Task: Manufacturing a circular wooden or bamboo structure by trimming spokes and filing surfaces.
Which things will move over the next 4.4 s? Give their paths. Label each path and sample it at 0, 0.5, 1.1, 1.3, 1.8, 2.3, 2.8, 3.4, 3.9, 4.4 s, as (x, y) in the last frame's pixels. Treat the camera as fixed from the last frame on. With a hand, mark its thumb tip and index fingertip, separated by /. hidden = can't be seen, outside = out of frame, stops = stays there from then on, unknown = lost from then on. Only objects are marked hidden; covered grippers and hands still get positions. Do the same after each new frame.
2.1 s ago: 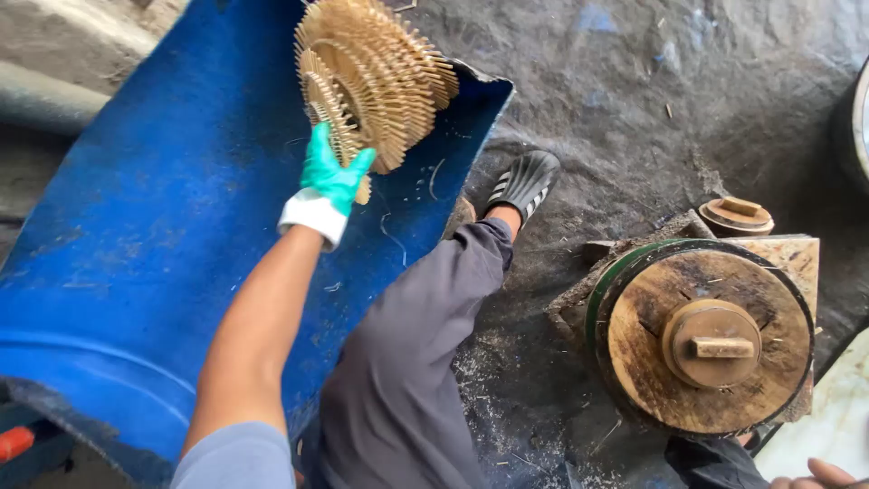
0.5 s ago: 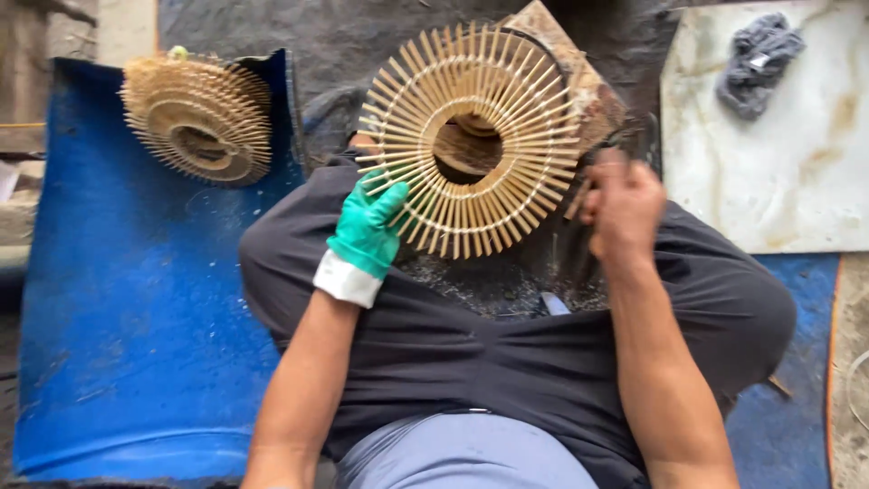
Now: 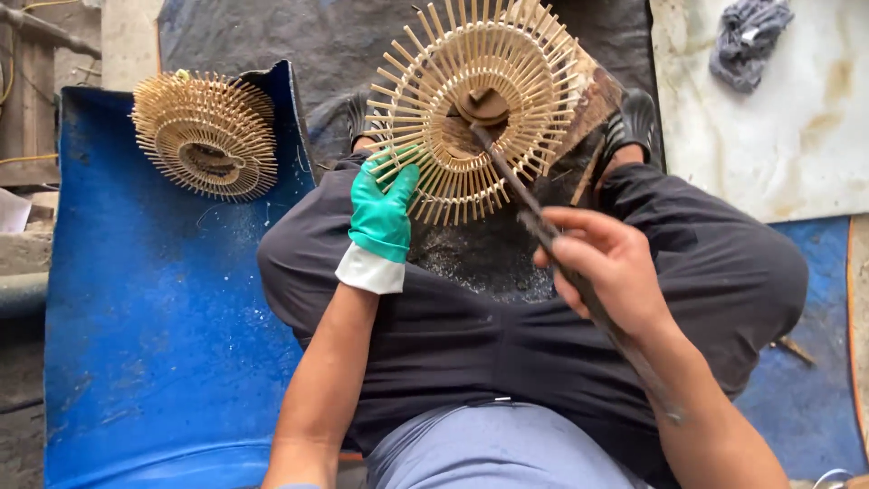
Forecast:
spoked bamboo ring: (475, 111) (486, 104) (500, 102) (513, 96) (486, 102) (485, 109) (478, 101) (480, 106) (490, 102) (467, 97)
long dark metal blade tool: (573, 272) (586, 281) (577, 290) (569, 268) (574, 277) (563, 278) (561, 268) (556, 261) (554, 272) (563, 262)
left hand: (412, 170)/(405, 150) (419, 164)/(410, 141) (426, 162)/(419, 135) (441, 174)/(428, 132) (415, 159)/(405, 133) (417, 163)/(409, 136) (410, 159)/(398, 136) (409, 158)/(399, 134) (426, 169)/(410, 138) (403, 156)/(392, 133)
right hand: (560, 243)/(549, 206) (557, 238)/(540, 208) (547, 243)/(531, 215) (560, 240)/(539, 210) (552, 237)/(536, 206) (542, 240)/(529, 210) (548, 244)/(530, 213) (542, 241)/(528, 211) (543, 243)/(522, 213) (549, 238)/(536, 202)

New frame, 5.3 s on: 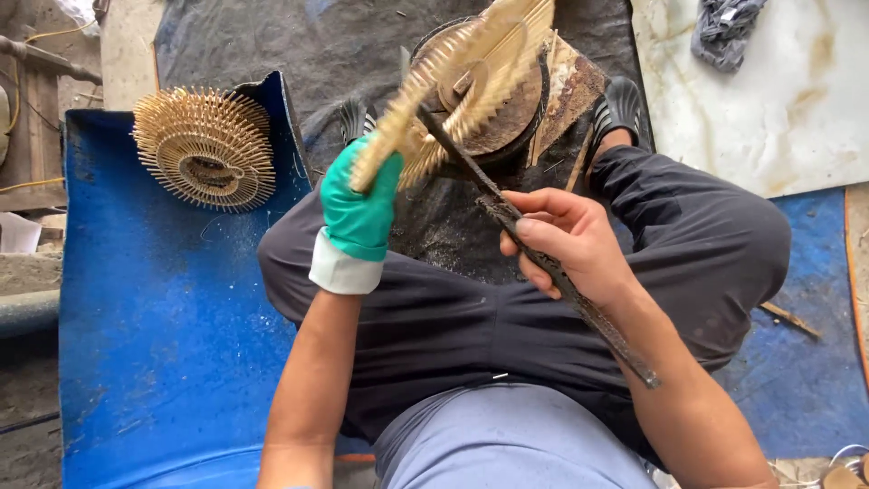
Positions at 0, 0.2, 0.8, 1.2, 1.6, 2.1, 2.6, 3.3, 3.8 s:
long dark metal blade tool: (538, 247) (536, 262) (544, 251) (539, 255) (553, 259) (538, 258) (546, 260) (538, 255) (537, 247)

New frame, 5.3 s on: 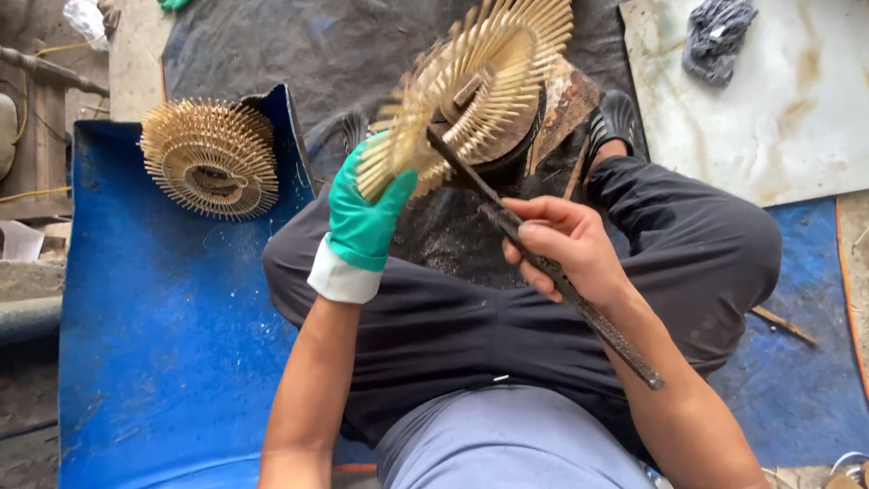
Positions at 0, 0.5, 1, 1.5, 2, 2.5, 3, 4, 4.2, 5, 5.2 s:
spoked bamboo ring: (464, 98) (446, 99) (457, 105) (444, 100) (445, 102) (456, 102) (445, 104) (445, 111) (449, 105) (449, 100) (450, 98)
long dark metal blade tool: (543, 258) (556, 265) (538, 262) (543, 261) (557, 271) (544, 252) (545, 238) (539, 269) (548, 288) (539, 253) (539, 256)
left hand: (405, 173)/(387, 144) (391, 166)/(378, 146) (399, 166)/(389, 140) (390, 164)/(378, 145) (389, 162)/(380, 140) (405, 168)/(388, 136) (390, 159)/(380, 138) (391, 174)/(384, 155) (391, 170)/(384, 152) stops
right hand: (525, 230)/(502, 207) (527, 230)/(508, 202) (520, 235)/(498, 210) (520, 228)/(500, 204) (520, 228)/(501, 203) (529, 224)/(507, 201) (535, 213)/(519, 188) (521, 241)/(502, 217) (516, 239)/(500, 214) (531, 219)/(511, 194) (525, 230)/(505, 207)

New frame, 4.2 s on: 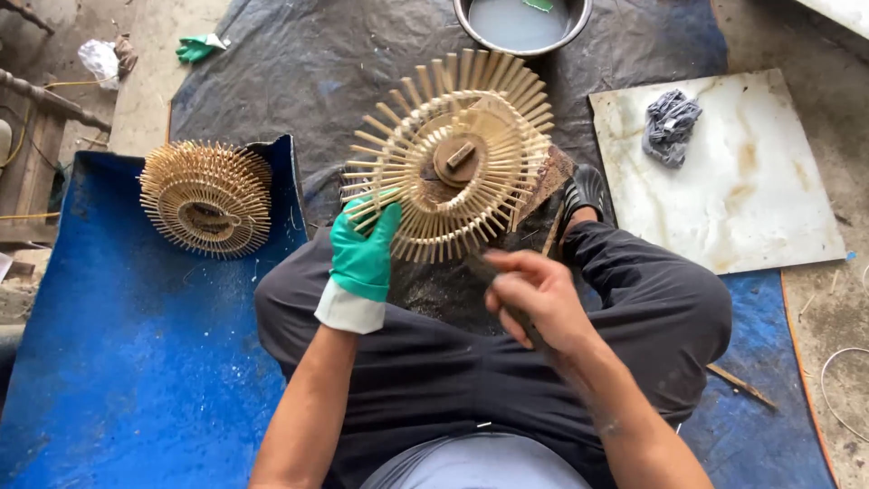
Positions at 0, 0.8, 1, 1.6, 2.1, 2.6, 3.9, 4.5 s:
spoked bamboo ring: (448, 158) (449, 153) (449, 152) (450, 156) (453, 153) (442, 163) (455, 187) (447, 196)
long dark metal blade tool: (532, 326) (526, 293) (525, 296) (537, 300) (526, 288) (529, 305) (529, 219) (527, 214)
round wooden turntable jig: (459, 160) (459, 160) (459, 160) (459, 160) (459, 160) (459, 160) (459, 160) (449, 176)
left hand: (392, 211)/(387, 194) (391, 205)/(382, 186) (392, 207)/(383, 189) (392, 205)/(384, 188) (392, 212)/(382, 191) (386, 212)/(377, 194) (416, 214)/(401, 186) (445, 204)/(450, 185)
right hand: (505, 279)/(490, 256) (519, 262)/(502, 239) (513, 271)/(496, 250) (513, 268)/(497, 247) (518, 265)/(499, 240) (513, 277)/(493, 253) (508, 212)/(514, 214) (507, 218)/(513, 231)

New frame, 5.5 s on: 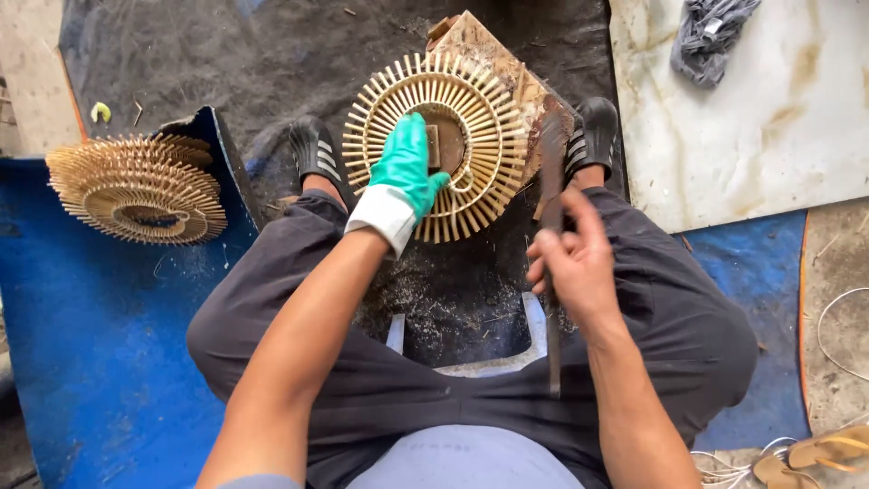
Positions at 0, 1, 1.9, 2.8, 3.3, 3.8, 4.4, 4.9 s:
long dark metal blade tool: (551, 255) (552, 285) (545, 291) (522, 264) (541, 293) (542, 283) (532, 290) (520, 262)
left hand: (444, 177)/(415, 119) (433, 163)/(436, 126) (433, 164)/(441, 123) (427, 167)/(450, 134) (433, 160)/(450, 141) (433, 166)/(452, 151) (429, 169)/(430, 121) (441, 179)/(426, 128)
right hand: (547, 232)/(556, 206) (547, 250)/(541, 225) (540, 258)/(538, 233) (513, 235)/(511, 209) (536, 260)/(532, 238) (536, 252)/(536, 228) (527, 259)/(528, 233) (518, 236)/(520, 212)

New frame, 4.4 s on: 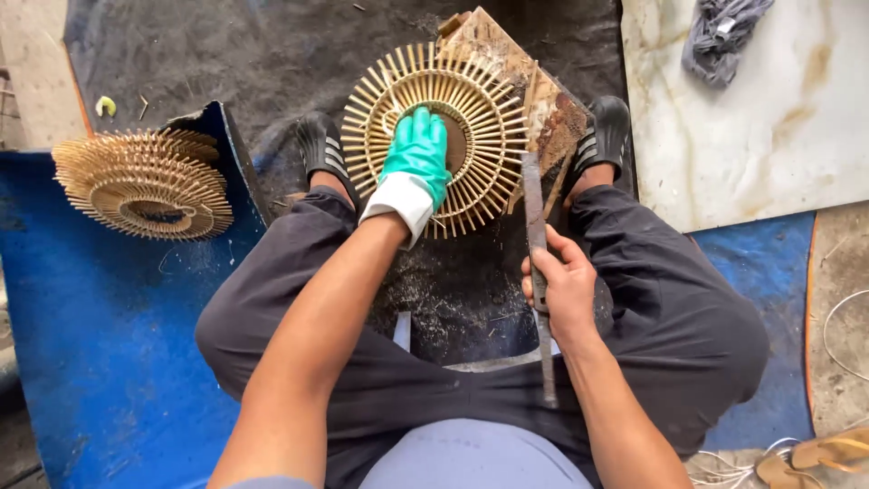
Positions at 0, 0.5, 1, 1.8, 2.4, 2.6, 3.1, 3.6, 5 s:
long dark metal blade tool: (539, 277) (528, 250) (510, 261) (535, 273) (514, 256) (510, 261) (539, 278) (532, 249) (554, 282)
left hand: (435, 156)/(436, 106) (447, 166)/(432, 113) (448, 163)/(434, 111) (447, 158)/(437, 115) (454, 164)/(444, 111) (456, 162)/(443, 112) (447, 153)/(451, 115) (450, 159)/(443, 104) (446, 150)/(446, 116)
right hand: (534, 246)/(535, 221) (526, 223)/(528, 198) (505, 234)/(504, 208) (528, 241)/(532, 215) (507, 232)/(509, 208) (507, 238)/(510, 214) (534, 251)/(535, 226) (524, 219)/(526, 195) (549, 248)/(550, 224)

